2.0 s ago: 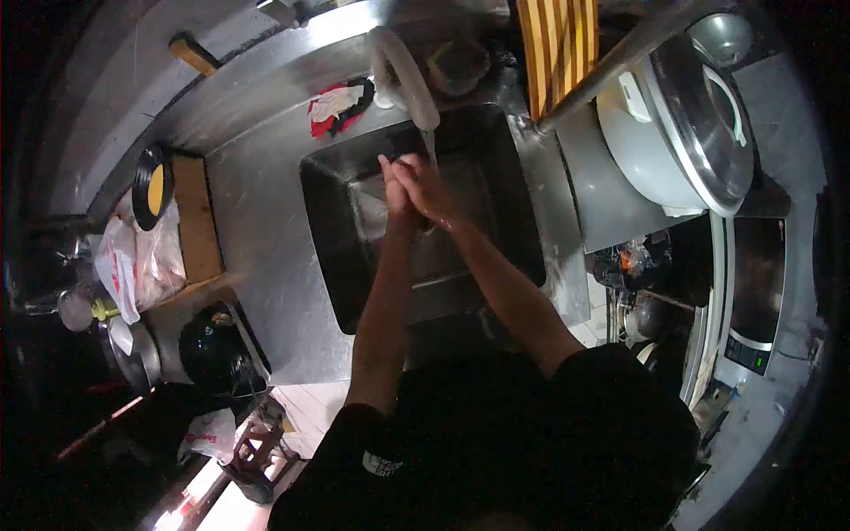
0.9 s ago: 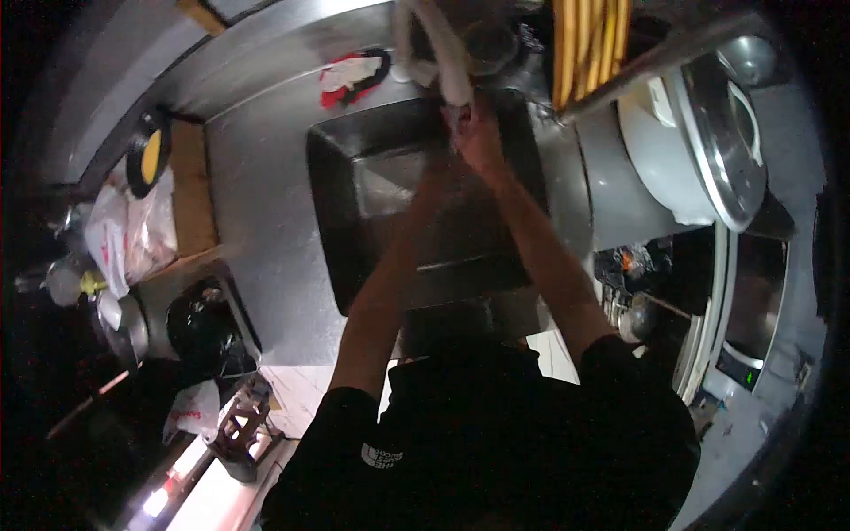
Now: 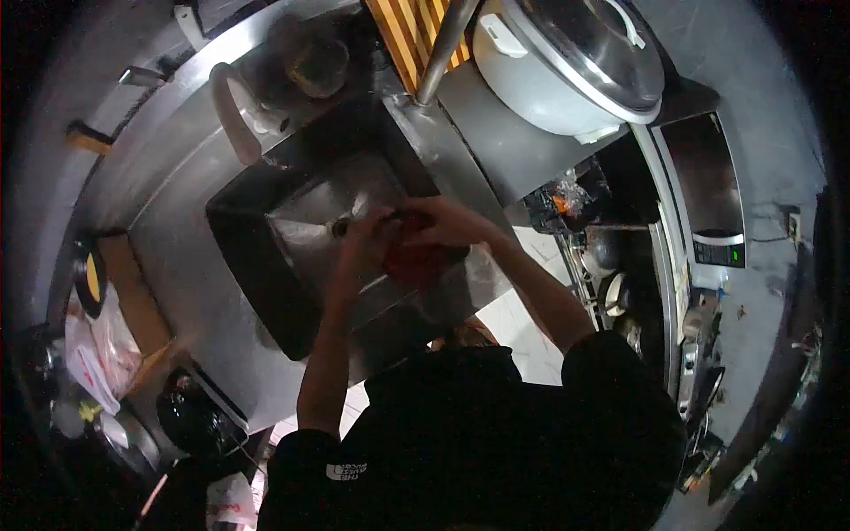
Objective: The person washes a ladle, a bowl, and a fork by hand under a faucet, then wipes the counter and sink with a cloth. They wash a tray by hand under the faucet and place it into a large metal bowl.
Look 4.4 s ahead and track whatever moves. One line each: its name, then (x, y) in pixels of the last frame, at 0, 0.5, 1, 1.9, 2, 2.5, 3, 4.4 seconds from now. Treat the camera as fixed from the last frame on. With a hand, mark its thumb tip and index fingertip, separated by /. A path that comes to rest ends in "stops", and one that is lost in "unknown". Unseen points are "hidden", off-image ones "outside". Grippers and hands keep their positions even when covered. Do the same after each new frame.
red, white and black cloth: (412, 252) (426, 153) (407, 239) (352, 233) (419, 244) (382, 305) (529, 238) (462, 264)
left hand: (390, 221)/(389, 207) (315, 331)/(314, 327) (319, 338)/(318, 335) (323, 346)/(320, 341) (321, 347)/(319, 340) (326, 348)/(319, 332) (324, 345)/(309, 329) (317, 333)/(316, 326)
right hand: (412, 240)/(402, 211) (430, 160)/(416, 133) (405, 243)/(400, 244) (360, 219)/(370, 223) (433, 241)/(435, 240) (353, 311)/(358, 294) (538, 254)/(540, 236) (461, 307)/(446, 280)

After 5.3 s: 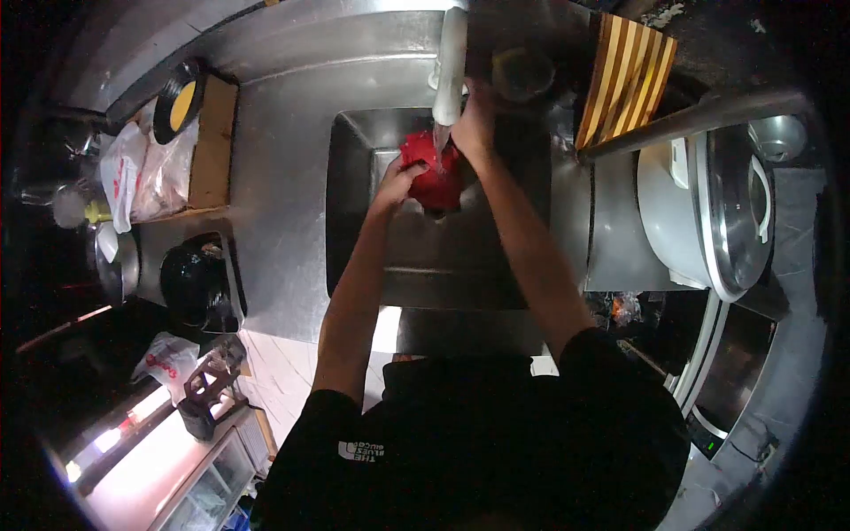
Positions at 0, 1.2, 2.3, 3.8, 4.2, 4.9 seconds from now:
red, white and black cloth: (430, 170) (440, 194) (450, 255) (435, 218) (418, 232) (395, 84)
left hand: (424, 160)/(426, 151) (412, 182)/(430, 176) (443, 258)/(436, 245) (424, 205)/(428, 210) (401, 232)/(412, 235) (377, 216)/(379, 208)
right hand: (441, 97)/(465, 78) (437, 97)/(452, 80) (440, 248)/(436, 251) (438, 230)/(436, 215) (450, 233)/(446, 230) (474, 197)/(474, 208)

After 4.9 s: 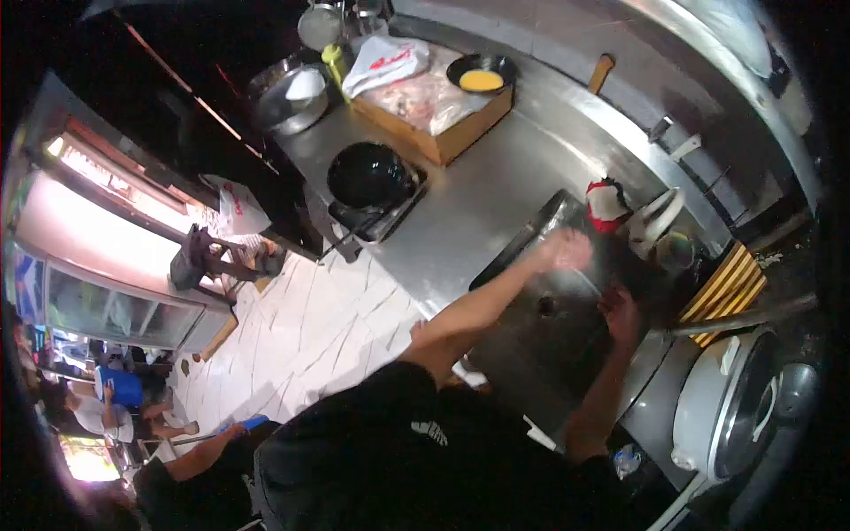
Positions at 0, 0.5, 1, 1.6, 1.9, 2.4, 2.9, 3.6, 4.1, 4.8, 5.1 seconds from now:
large black bowl: (368, 178) (367, 178) (371, 179) (438, 191) (461, 218) (466, 240) (485, 257) (615, 288) (519, 226) (339, 125) (296, 110)
black-handled fork: hidden hidden hidden hidden (419, 159) (353, 157) (379, 204) stops
left hand: (571, 261)/(571, 258) (332, 194)/(320, 187) (335, 187)/(333, 173) (394, 195)/(397, 179) (419, 158)/(419, 161) (339, 145)/(344, 148) (416, 212)/(412, 202) (552, 250)/(586, 261) (477, 189)/(482, 180) (299, 124)/(306, 128) (274, 115)/(281, 119)
right hand: (617, 298)/(612, 304) (421, 227)/(423, 233) (382, 194)/(385, 203) (453, 217)/(448, 215) (476, 249)/(468, 242) (476, 277)/(471, 265) (496, 291)/(495, 282) (619, 334)/(659, 309) (558, 283)/(585, 254) (367, 128)/(367, 117) (313, 103)/(313, 100)

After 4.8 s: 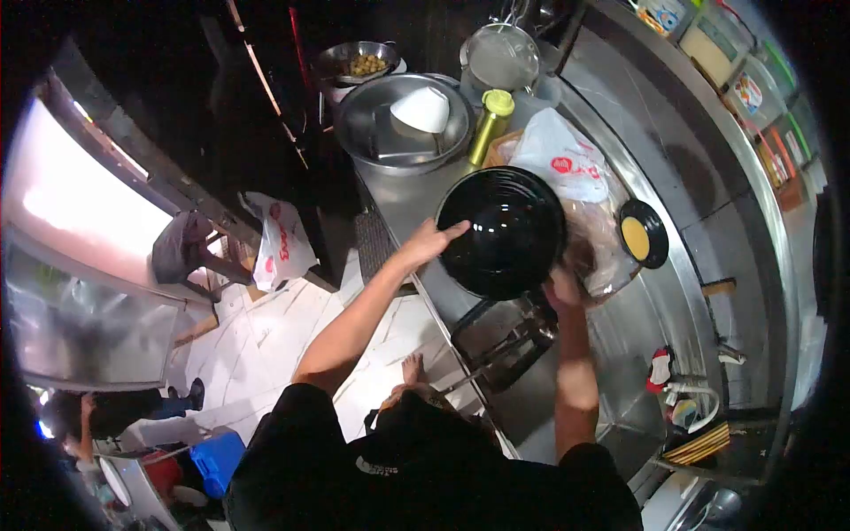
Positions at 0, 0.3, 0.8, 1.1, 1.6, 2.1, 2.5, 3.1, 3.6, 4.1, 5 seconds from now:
large black bowl: (501, 232) (438, 168) (365, 89) (383, 98) (394, 106) (380, 110) (385, 115) stops
metal ladle: (494, 356) (494, 356) (494, 356) (494, 356) (494, 356) (494, 356) (519, 344) (642, 447) (674, 418) (564, 62) (544, 83)
black-handled fork: (504, 339) (504, 339) (504, 339) (504, 339) (504, 339) (504, 339) (533, 341) (586, 344) (630, 417) (374, 218) (330, 442)
left hand: (466, 222)/(459, 218) (408, 165)/(409, 168) (356, 93)/(347, 66) (370, 100)/(374, 71) (395, 122)/(390, 92) (375, 131)/(369, 104) (509, 333)/(506, 325) (571, 360)/(567, 357) (598, 402)/(608, 393) (368, 227)/(372, 230) (334, 451)/(337, 450)
right hand: (541, 263)/(542, 245) (512, 213)/(494, 190) (620, 379)/(605, 351) (605, 401)/(587, 376) (539, 388)/(539, 387) (522, 356)/(526, 359) (512, 344)/(524, 342) (639, 450)/(632, 451) (665, 422)/(660, 417) (572, 68)/(568, 59) (548, 97)/(560, 94)

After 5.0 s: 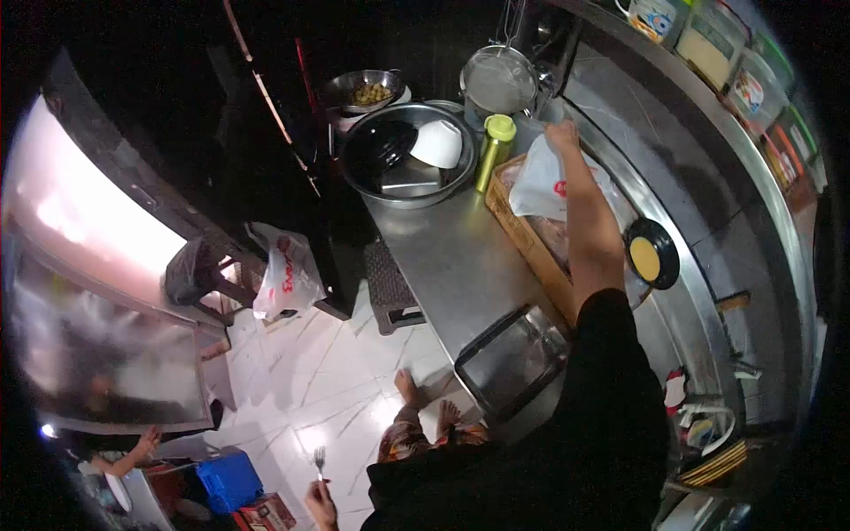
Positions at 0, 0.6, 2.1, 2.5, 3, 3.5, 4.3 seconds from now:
black-handled fork: (320, 471) (277, 501) hidden hidden hidden hidden hidden
left hand: (322, 481)/(327, 480) (283, 514)/(299, 519) unknown
right hand: (547, 121)/(560, 117) (426, 268)/(415, 276) outside outside outside outside outside

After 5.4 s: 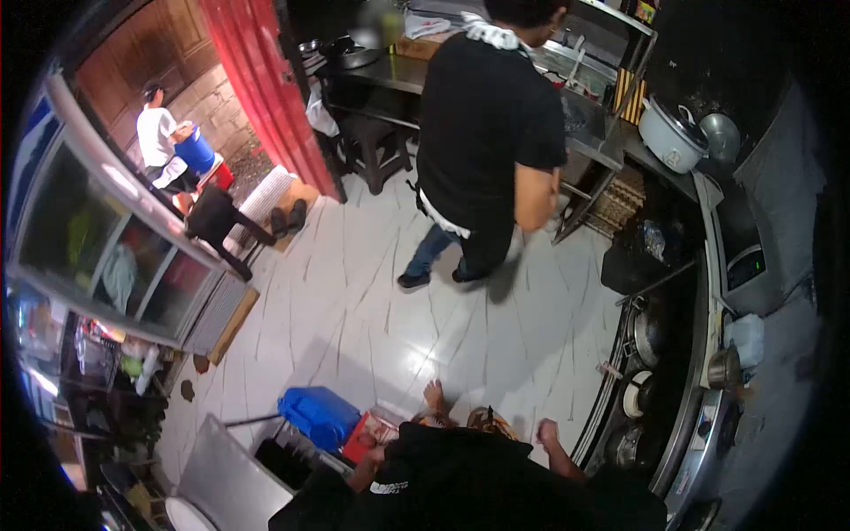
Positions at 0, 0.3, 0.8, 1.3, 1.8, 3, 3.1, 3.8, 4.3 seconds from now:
rectangular steel tray: hidden (450, 75) (450, 75) (452, 83) (460, 61) (463, 53) stops
left hand: (390, 442)/(391, 448) (328, 377)/(329, 382) (414, 108)/(412, 111) (428, 90)/(427, 89) (441, 66)/(438, 68) (452, 56)/(454, 55) stops
right hand: (539, 420)/(539, 426) (529, 394)/(526, 395) (447, 170)/(443, 177) (447, 87)/(447, 89) (471, 58)/(478, 58) (470, 53)/(479, 50) stops

